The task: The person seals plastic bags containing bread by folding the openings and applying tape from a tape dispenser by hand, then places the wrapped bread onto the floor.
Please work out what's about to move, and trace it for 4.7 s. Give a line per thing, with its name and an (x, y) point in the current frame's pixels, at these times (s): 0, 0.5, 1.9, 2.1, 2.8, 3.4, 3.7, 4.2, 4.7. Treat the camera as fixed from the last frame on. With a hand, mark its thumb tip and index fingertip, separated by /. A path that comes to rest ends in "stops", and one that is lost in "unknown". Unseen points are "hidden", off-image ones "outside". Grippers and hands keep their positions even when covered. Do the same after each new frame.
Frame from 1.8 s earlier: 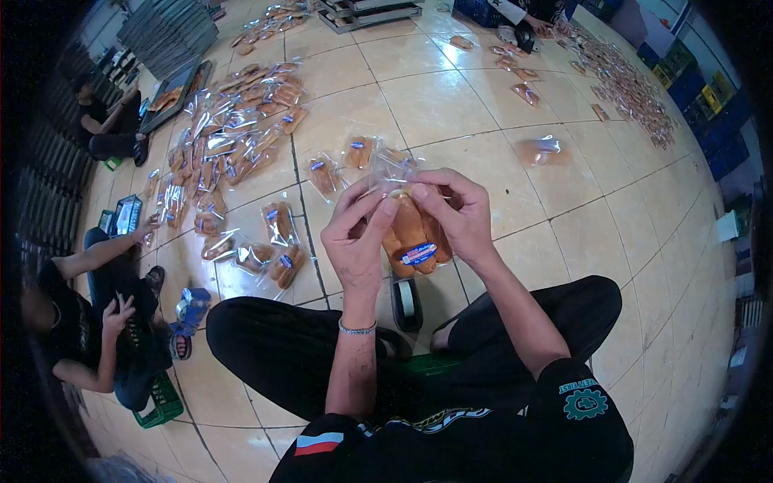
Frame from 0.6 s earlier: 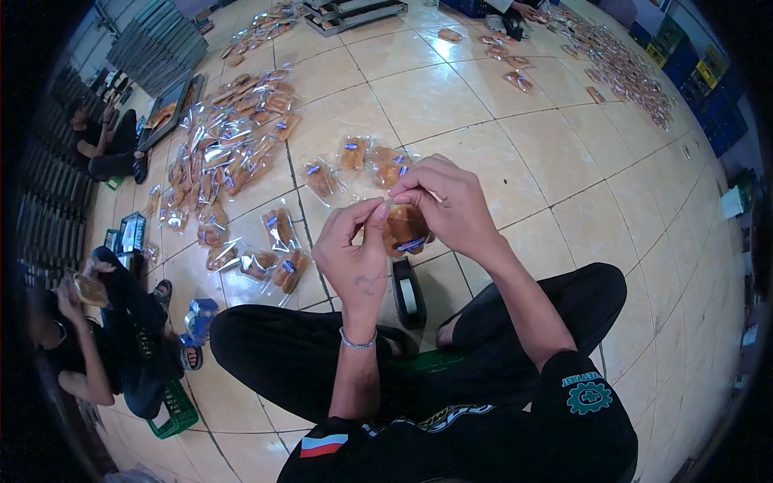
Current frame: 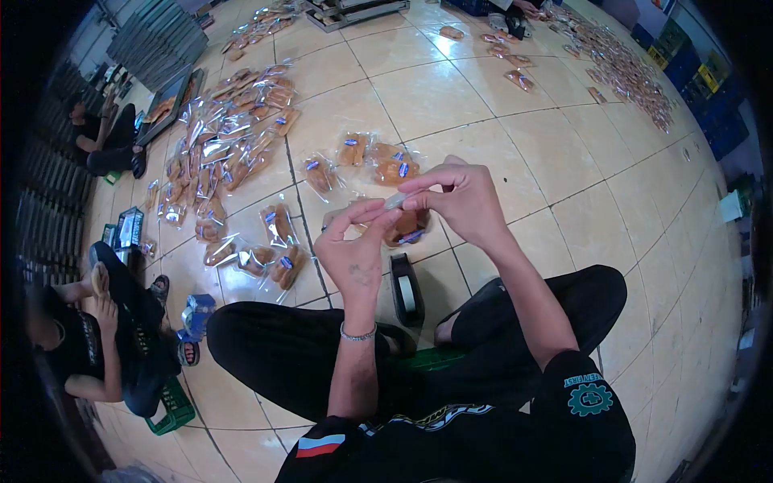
clear bag of bread with blue label: (407, 223) (410, 226) (341, 205) (323, 203) (332, 212) (375, 222) (381, 226) (422, 259) hidden
left hand: (390, 210)/(381, 204) (391, 217)/(384, 219) (352, 204)/(326, 182) (327, 199)/(299, 184) (335, 208)/(316, 185) (370, 232)/(367, 201) (362, 230)/(364, 209) (382, 244)/(361, 186) (353, 217)/(335, 183)
right hand: (408, 201)/(409, 191) (419, 202)/(426, 194) (400, 270)/(405, 269) (395, 266)/(397, 266) (380, 193)/(379, 186) (382, 184)/(381, 184) (381, 199)/(378, 188) (423, 225)/(424, 224) (419, 216)/(423, 213)

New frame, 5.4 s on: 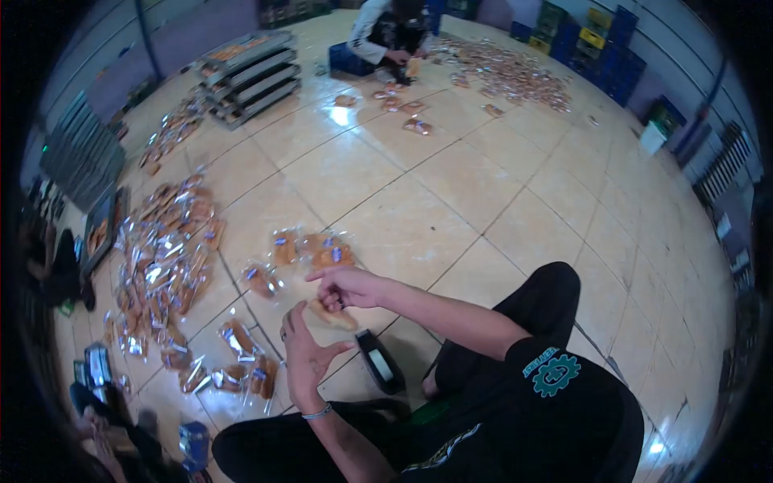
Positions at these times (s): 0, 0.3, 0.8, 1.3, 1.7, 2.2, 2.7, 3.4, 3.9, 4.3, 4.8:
clear bag of bread with blue label: (332, 315) (372, 293) (430, 325) (419, 298) (399, 302) (368, 312) (356, 324) (392, 343) (398, 351) (406, 345) (424, 346)
left hand: (341, 336)/(301, 299) (339, 295)/(303, 276) (357, 304)/(328, 269) (379, 304)/(341, 268) (376, 297)/(341, 271) (353, 292)/(320, 274) (335, 292)/(283, 283) (343, 300)/(338, 294) (344, 305)/(336, 292) (341, 304)/(331, 291) (355, 308)/(349, 294)
right hand: (321, 289)/(311, 279) (356, 266)/(342, 261) (390, 296)/(393, 287) (382, 302)/(394, 285) (362, 332)/(352, 257) (359, 291)/(351, 267) (361, 288)/(363, 249) (363, 297)/(357, 286) (365, 293)/(351, 287) (365, 293)/(352, 287) (365, 304)/(348, 264)

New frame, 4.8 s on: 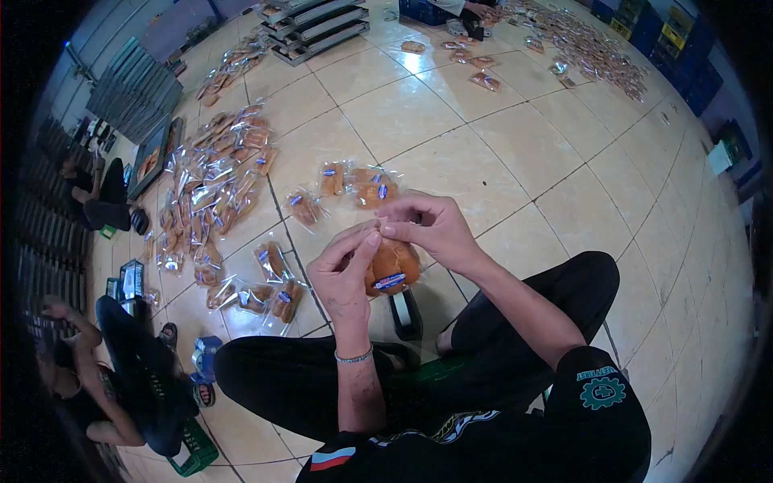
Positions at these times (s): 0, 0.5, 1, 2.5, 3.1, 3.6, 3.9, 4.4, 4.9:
clear bag of bread with blue label: (390, 263) (391, 262) (393, 263) (396, 247) (404, 267) (378, 257) (301, 255) (288, 250) (311, 260)
left hand: (375, 237)/(371, 222) (363, 234)/(360, 217) (372, 235)/(368, 223) (384, 241)/(376, 238) (373, 239)/(374, 243) (381, 255)/(366, 226) (298, 246)/(272, 235) (276, 243)/(259, 240) (310, 250)/(290, 233)
right hand: (386, 235)/(379, 194) (384, 234)/(376, 213) (394, 218)/(387, 210) (404, 231)/(402, 226) (393, 231)/(407, 235) (380, 240)/(375, 221) (400, 268)/(407, 271) (385, 286)/(387, 284) (352, 221)/(351, 213)

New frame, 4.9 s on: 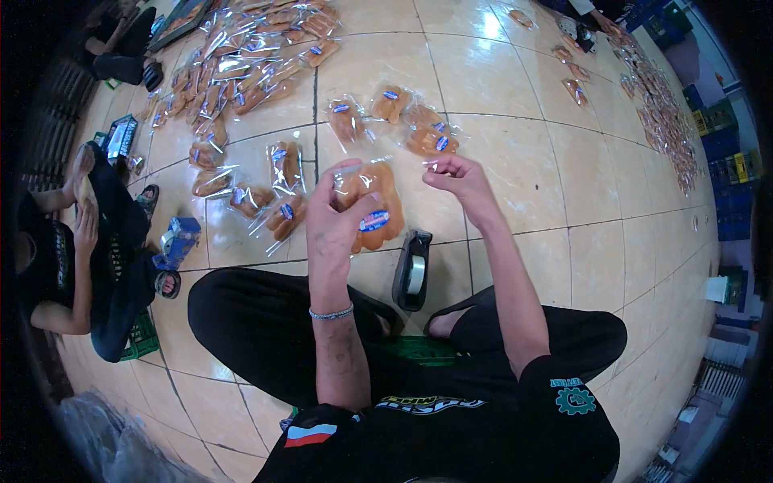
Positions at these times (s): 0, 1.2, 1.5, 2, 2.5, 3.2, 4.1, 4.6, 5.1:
clear bag of bread with blue label: (367, 205) (453, 266) (619, 158) hidden hidden hidden hidden hidden hidden
clear bag of bread with blue label: (432, 142) (432, 142) (432, 142) (428, 140) (440, 192) (448, 212) stops
left hand: (372, 193)/(351, 159) (450, 262)/(454, 171) (420, 222)/(400, 156) unknown
right hand: (426, 175)/(426, 163) (468, 251)/(471, 243) (567, 198)/(555, 192) (433, 146)/(452, 119) (431, 202)/(457, 198) (438, 223)/(461, 216) stops

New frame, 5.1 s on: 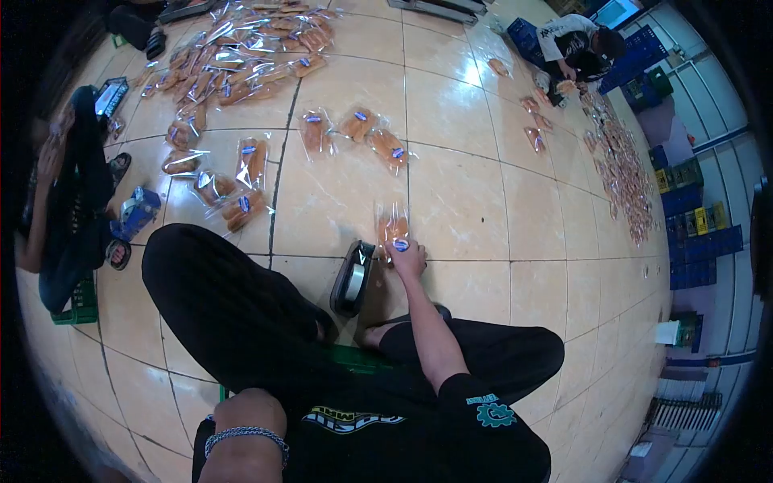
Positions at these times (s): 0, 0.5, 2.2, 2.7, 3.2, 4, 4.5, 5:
clear bag of bread with blue label: (394, 232) hidden (512, 258) (658, 201) (674, 82) (613, 89) (593, 83) (613, 86)

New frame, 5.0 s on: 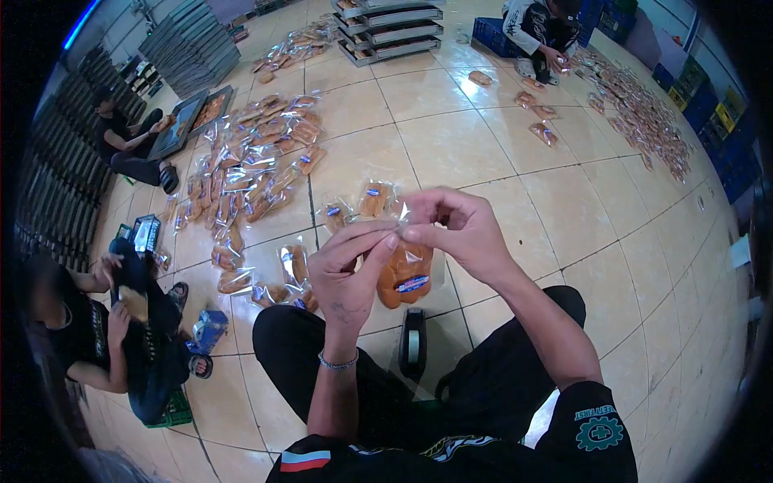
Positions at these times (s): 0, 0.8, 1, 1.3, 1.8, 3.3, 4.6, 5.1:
clear bag of bread with blue label: (406, 268) (412, 277) (423, 271) (413, 262) (410, 263) (390, 266) (319, 244) (349, 259)
left hand: (390, 237)/(390, 223) (387, 236)/(386, 232) (390, 240)/(393, 226) (389, 238)/(388, 229) (394, 240)/(387, 224) (367, 229)/(364, 222) (327, 236)/(300, 213) (355, 262)/(346, 223)
right hand: (413, 225)/(407, 204) (416, 227)/(426, 210) (417, 229)/(418, 224) (420, 230)/(422, 225) (414, 240)/(410, 224) (398, 261)/(395, 228) (414, 297)/(415, 297) (380, 242)/(381, 224)

